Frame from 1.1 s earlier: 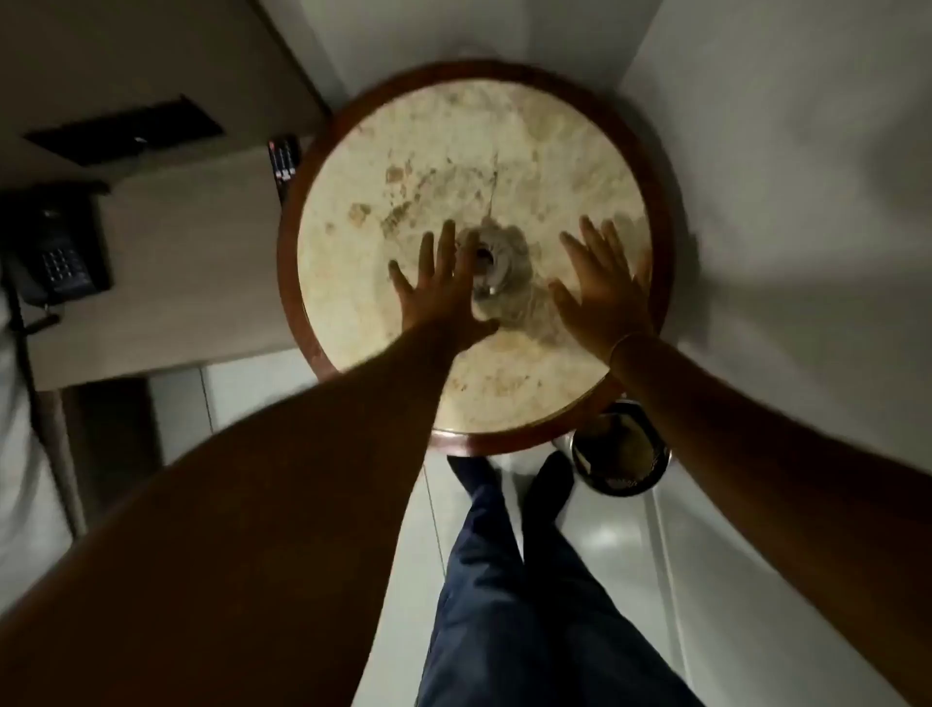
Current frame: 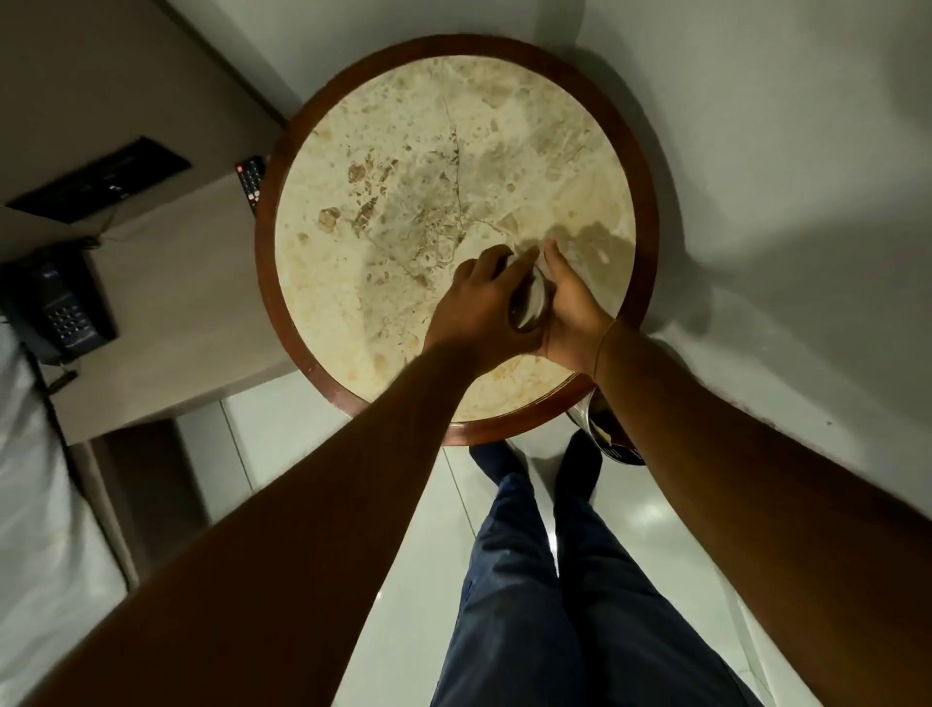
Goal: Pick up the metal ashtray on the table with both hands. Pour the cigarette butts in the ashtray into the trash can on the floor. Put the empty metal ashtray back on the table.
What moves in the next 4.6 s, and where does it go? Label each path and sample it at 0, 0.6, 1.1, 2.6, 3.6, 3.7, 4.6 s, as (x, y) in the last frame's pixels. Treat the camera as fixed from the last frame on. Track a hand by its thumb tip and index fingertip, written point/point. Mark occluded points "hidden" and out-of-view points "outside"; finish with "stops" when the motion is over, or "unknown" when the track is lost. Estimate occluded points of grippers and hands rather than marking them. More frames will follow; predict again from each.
metal ashtray bowl: (527, 300) (535, 294) (696, 383) (651, 404) (641, 315) (605, 294) (496, 265)
ring-shaped metal ashtray lid: (517, 296) (459, 275) (463, 314) (455, 317) (510, 309) (530, 296) (483, 263)
left hand: (544, 333)/(525, 250) (515, 292)/(448, 216) (505, 325)/(453, 273) (492, 323)/(443, 276) (555, 322)/(500, 256) (576, 318)/(525, 238) (518, 291)/(478, 219)
right hand: (548, 244)/(495, 274) (554, 248)/(508, 278) (737, 356)/(678, 364) (617, 407)/(656, 392) (680, 299)/(629, 293) (642, 272)/(595, 272) (534, 231)/(492, 249)

